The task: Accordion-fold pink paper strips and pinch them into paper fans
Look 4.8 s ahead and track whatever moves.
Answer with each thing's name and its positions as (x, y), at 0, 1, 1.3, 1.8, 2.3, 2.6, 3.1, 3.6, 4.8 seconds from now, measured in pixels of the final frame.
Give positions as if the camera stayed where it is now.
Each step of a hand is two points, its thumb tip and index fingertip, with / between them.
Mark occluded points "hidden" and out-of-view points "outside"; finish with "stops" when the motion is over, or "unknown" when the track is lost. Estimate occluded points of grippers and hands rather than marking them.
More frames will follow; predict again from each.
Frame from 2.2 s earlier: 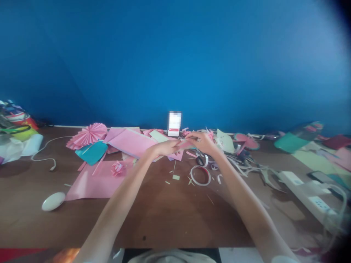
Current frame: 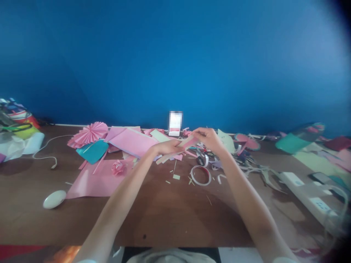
left hand: (186, 150)/(188, 151) (184, 153)/(182, 155) (185, 155)/(181, 161) (182, 157)/(182, 161) (183, 148)/(175, 152) (184, 146)/(178, 151) (179, 143)/(180, 147) (179, 144)/(174, 149) (171, 150)/(173, 150)
right hand: (193, 134)/(190, 136) (188, 145)/(186, 149) (189, 144)/(187, 147) (192, 142)/(190, 144) (195, 142)/(192, 147) (188, 144)/(187, 147) (190, 142)/(191, 146) (192, 143)/(191, 147) (183, 151)/(181, 151)

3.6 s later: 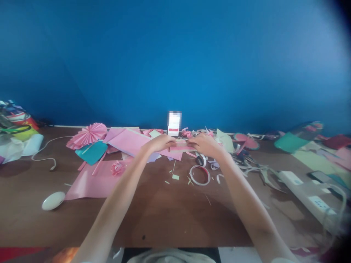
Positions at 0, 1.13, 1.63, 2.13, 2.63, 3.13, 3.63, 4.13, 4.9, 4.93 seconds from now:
left hand: (177, 144)/(173, 149) (170, 150)/(172, 151) (172, 149)/(173, 150) (176, 151)/(177, 147) (175, 153)/(175, 149) (177, 157)/(175, 150) (176, 154)/(176, 151) (178, 156)/(178, 151) stops
right hand: (191, 143)/(189, 147) (182, 151)/(180, 151) (184, 150)/(183, 149) (184, 146)/(180, 144) (180, 149)/(181, 148) (178, 153)/(179, 147) (179, 153)/(178, 145) (181, 151)/(181, 150) stops

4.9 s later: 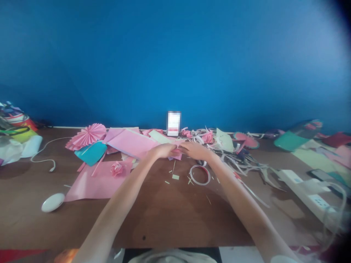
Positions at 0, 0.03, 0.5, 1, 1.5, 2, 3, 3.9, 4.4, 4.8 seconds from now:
pleated pink paper strip: (177, 150) (177, 150) (179, 148) (181, 145) (182, 146) (182, 146) (180, 148) (179, 147) (180, 146) (180, 143)
left hand: (179, 154)/(175, 154) (180, 154)/(175, 154) (182, 152)/(177, 152) (182, 145)/(182, 147) (185, 144)/(185, 146) (184, 145)/(183, 147) (182, 147)/(178, 152) (183, 148)/(176, 153) (180, 148)/(178, 151) (178, 144)/(172, 149)
right hand: (180, 149)/(180, 151) (179, 150)/(180, 150) (182, 147)/(182, 147) (187, 144)/(182, 144) (186, 142)/(183, 145) (185, 143)/(184, 146) (185, 146)/(183, 149) (185, 147)/(183, 148) (183, 147)/(185, 149) (187, 144)/(188, 147)

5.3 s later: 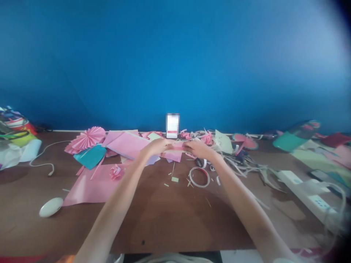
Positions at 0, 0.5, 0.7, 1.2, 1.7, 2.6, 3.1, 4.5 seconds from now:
left hand: (175, 148)/(170, 152) (170, 154)/(171, 155) (174, 155)/(171, 156) (173, 156)/(174, 149) (174, 150)/(174, 148) (168, 143)/(167, 145) (177, 146)/(177, 148) (176, 143)/(174, 148)
right hand: (184, 148)/(184, 149) (185, 151)/(178, 149) (180, 155)/(176, 146) (182, 153)/(182, 151) (184, 150)/(185, 148) (189, 143)/(189, 146) (184, 145)/(181, 145) (187, 142)/(184, 143)

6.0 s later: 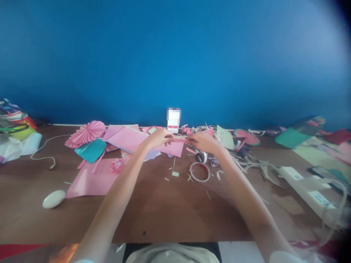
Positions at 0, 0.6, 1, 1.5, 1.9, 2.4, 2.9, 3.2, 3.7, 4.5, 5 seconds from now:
left hand: (178, 140)/(173, 143) (177, 140)/(174, 145) (167, 135)/(167, 138) (183, 146)/(181, 146) (183, 146)/(179, 150) (183, 145)/(181, 151) (180, 151)/(180, 155) (180, 151)/(181, 156) (184, 148)/(182, 155) (180, 146)/(178, 150) (181, 144)/(177, 150)
right hand: (188, 141)/(187, 143) (187, 142)/(186, 144) (188, 142)/(189, 144) (189, 144)/(187, 146) (186, 145)/(188, 146) (186, 145)/(186, 146) (187, 146)/(186, 147) (186, 148)/(186, 149) (189, 146)/(188, 147) (189, 143)/(189, 144) (189, 143)/(188, 145)

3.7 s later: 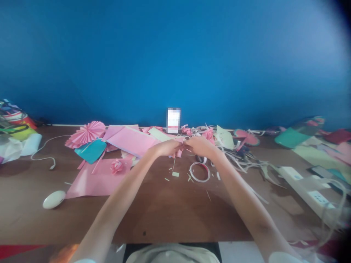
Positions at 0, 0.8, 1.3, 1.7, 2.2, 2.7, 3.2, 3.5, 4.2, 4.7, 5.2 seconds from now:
pleated pink paper strip: (183, 143) (182, 140) (182, 140) (180, 140) (181, 140) (182, 138) (182, 133) (182, 133) (179, 140) stops
left hand: (184, 148)/(182, 155) (180, 146)/(178, 150) (181, 144)/(177, 150) (176, 145)/(175, 147) (178, 146)/(175, 150) (180, 143)/(177, 147) (179, 137)/(176, 141) (180, 137)/(176, 140) (180, 142)/(178, 144) (180, 144)/(179, 143) (181, 141)/(179, 140)
right hand: (189, 146)/(188, 147) (189, 143)/(188, 144) (188, 143)/(188, 145) (190, 142)/(190, 145) (187, 144)/(188, 146) (189, 140)/(187, 142) (190, 134)/(188, 125) (191, 131)/(191, 119) (192, 134)/(190, 121) (192, 133)/(190, 118) (190, 132)/(194, 113)

